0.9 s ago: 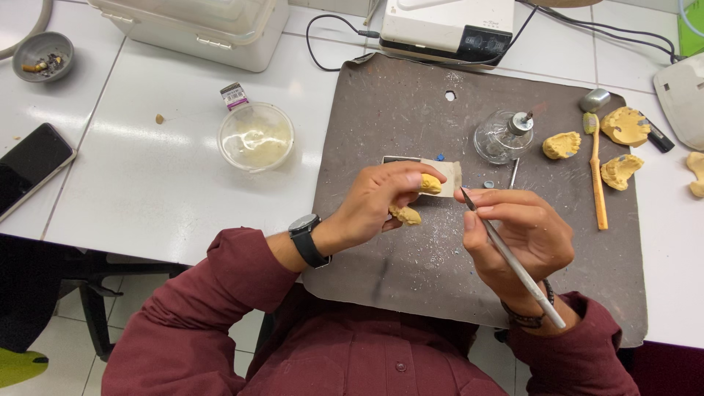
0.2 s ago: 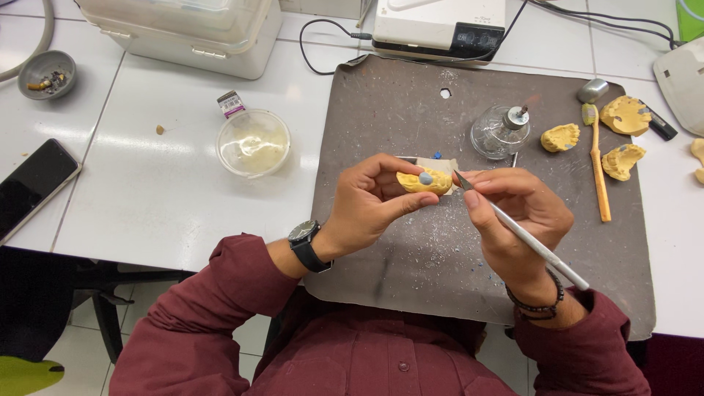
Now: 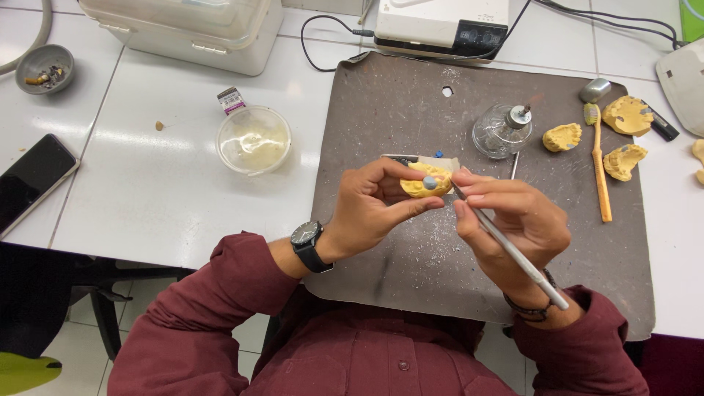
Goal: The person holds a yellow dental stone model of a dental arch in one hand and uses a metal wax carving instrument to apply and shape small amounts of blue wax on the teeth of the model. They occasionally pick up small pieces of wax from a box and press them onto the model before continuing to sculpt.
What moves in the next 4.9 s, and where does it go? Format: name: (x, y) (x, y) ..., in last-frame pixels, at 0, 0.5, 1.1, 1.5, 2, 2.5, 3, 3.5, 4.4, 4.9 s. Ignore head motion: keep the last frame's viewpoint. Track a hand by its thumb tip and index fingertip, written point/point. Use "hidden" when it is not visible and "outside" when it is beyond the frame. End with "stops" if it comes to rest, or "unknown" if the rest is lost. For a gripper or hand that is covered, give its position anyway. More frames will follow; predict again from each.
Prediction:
yellow dental arch model with blue wax tooth: (427, 181) (429, 167) (431, 167) (431, 167) (431, 166) (430, 166) (425, 182) (423, 188) (428, 167) (428, 166)
metal wax carving knife: (509, 246) (508, 253) (503, 254) (503, 254) (502, 255) (503, 259) (511, 254) (500, 250) (502, 256) (495, 255)
right hand: (458, 203)/(475, 196) (447, 216)/(462, 212) (442, 215)/(455, 209) (442, 216)/(456, 210) (442, 216)/(456, 212) (442, 217)/(454, 214) (454, 213)/(469, 206) (444, 211)/(457, 203) (445, 216)/(459, 211) (436, 214)/(451, 207)

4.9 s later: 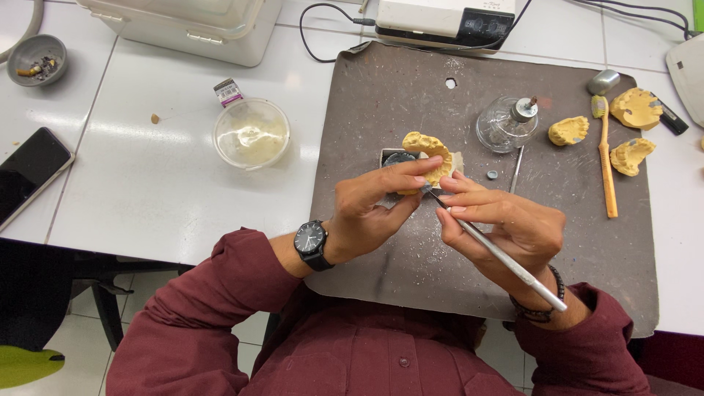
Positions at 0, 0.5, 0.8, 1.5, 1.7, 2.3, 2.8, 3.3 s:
yellow dental arch model with blue wax tooth: (430, 161) (428, 159) (424, 181) (431, 185) (425, 177) (453, 149) (444, 145) (458, 120)
metal wax carving knife: (498, 252) (497, 256) (535, 239) (515, 239) (502, 241) (495, 226) (489, 217) (490, 193)
left hand: (421, 193)/(422, 177) (421, 193)/(420, 176) (427, 200)/(423, 169) (423, 201)/(433, 175) (421, 196)/(422, 134) (394, 129)/(381, 122) (352, 78)/(343, 60) (356, 70)/(351, 65)
right hand: (438, 209)/(453, 202) (438, 212)/(451, 208) (480, 195)/(493, 186) (449, 202)/(448, 174) (433, 201)/(443, 174) (447, 173)/(466, 156) (448, 163)/(462, 148) (461, 140)/(474, 127)

